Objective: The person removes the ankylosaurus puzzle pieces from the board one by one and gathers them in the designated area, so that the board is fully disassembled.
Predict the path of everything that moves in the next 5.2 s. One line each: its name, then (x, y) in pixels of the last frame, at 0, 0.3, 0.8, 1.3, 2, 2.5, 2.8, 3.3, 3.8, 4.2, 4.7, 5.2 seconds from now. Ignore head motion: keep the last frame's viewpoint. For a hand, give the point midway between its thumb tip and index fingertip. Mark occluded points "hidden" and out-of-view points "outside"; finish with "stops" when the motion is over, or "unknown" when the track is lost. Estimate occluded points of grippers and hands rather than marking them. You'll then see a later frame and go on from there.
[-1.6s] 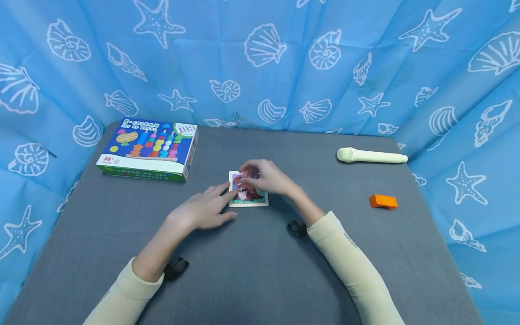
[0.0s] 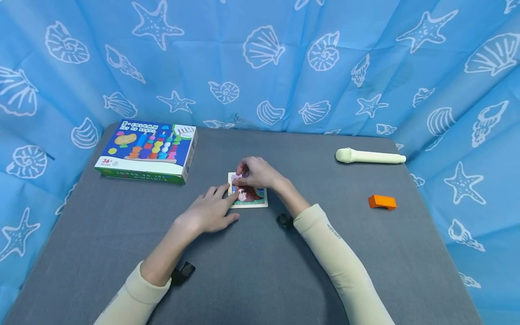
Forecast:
purple and brown corner puzzle piece: (237, 179) (237, 178) (260, 170) (281, 172) (279, 172) hidden hidden hidden hidden hidden hidden (278, 172)
purple edge puzzle piece with brown spikes: (248, 179) (248, 179) (248, 179) (248, 179) (248, 179) (248, 179) (247, 180) (246, 180) (246, 178) (252, 176) (280, 170) (293, 171)
right hand: (241, 180) (241, 177) (266, 168) (288, 169) (286, 168) (267, 172) (249, 178) (247, 182) (248, 178) (256, 174) (287, 167) (299, 170)

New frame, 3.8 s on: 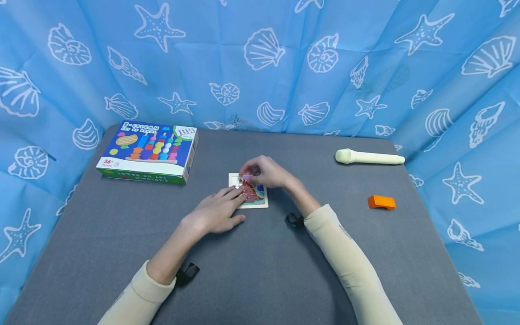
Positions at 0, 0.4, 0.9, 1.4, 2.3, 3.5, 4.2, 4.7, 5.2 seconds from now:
purple edge puzzle piece with brown spikes: (246, 179) (252, 177) (280, 170) (293, 172) (293, 173) hidden (295, 173) stops
right hand: (248, 179) (256, 175) (287, 168) (299, 170) (301, 168) (261, 182) (261, 184) (261, 183) (274, 175)

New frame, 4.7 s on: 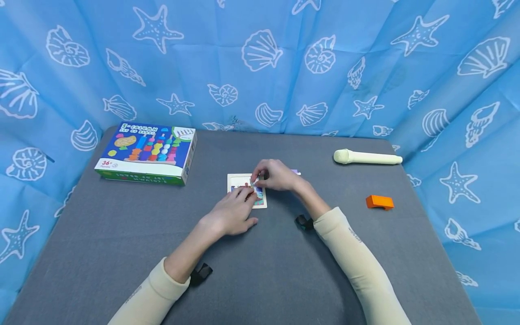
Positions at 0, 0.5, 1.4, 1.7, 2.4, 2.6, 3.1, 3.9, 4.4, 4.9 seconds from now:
purple and green corner puzzle piece: (257, 181) (266, 177) (310, 175) stops
right hand: (259, 183) (272, 175) (316, 172) (316, 171) (314, 169) (307, 170) (275, 179) (239, 189) stops

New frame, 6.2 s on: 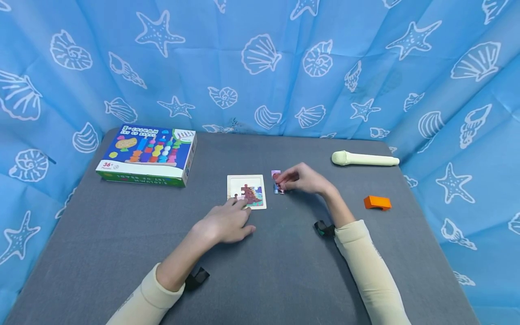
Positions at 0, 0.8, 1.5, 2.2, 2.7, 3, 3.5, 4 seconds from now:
brown dinosaur body puzzle piece: (247, 190) (247, 190) (247, 191) (247, 190) (256, 190) (275, 191) (294, 190) (295, 189)
right hand: (285, 186) (282, 185) (253, 187) (251, 187) (264, 184) (282, 186) (299, 187) (301, 184)

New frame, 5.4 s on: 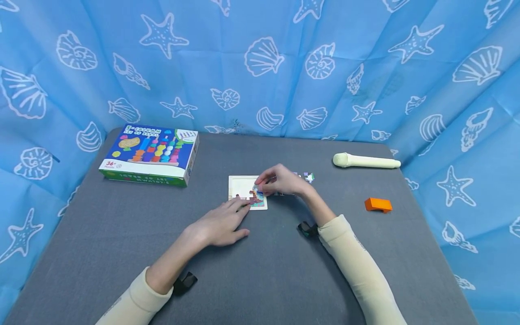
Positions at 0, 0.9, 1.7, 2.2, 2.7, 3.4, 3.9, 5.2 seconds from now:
blue edge puzzle piece with dinosaur tail: (258, 191) (258, 190) (286, 190) (310, 189) (314, 191) stops
right hand: (262, 188) (261, 191) (293, 187) (316, 186) (319, 189) (314, 184) (293, 187) (244, 197)

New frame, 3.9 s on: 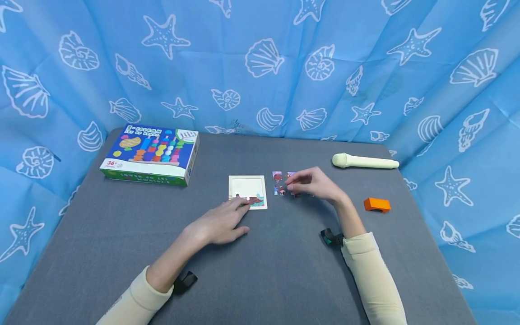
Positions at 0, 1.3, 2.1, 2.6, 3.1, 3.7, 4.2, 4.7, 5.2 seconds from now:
teal and pink corner puzzle piece: hidden (240, 199) (252, 196) (278, 202) (280, 207) stops
left hand: (255, 217) (257, 229) (257, 229) (257, 230) (257, 229) (258, 229) (266, 231) stops
right hand: (293, 187) (244, 196) (259, 190) (284, 197) (285, 203) (278, 198) (257, 196) (251, 201) (258, 197)

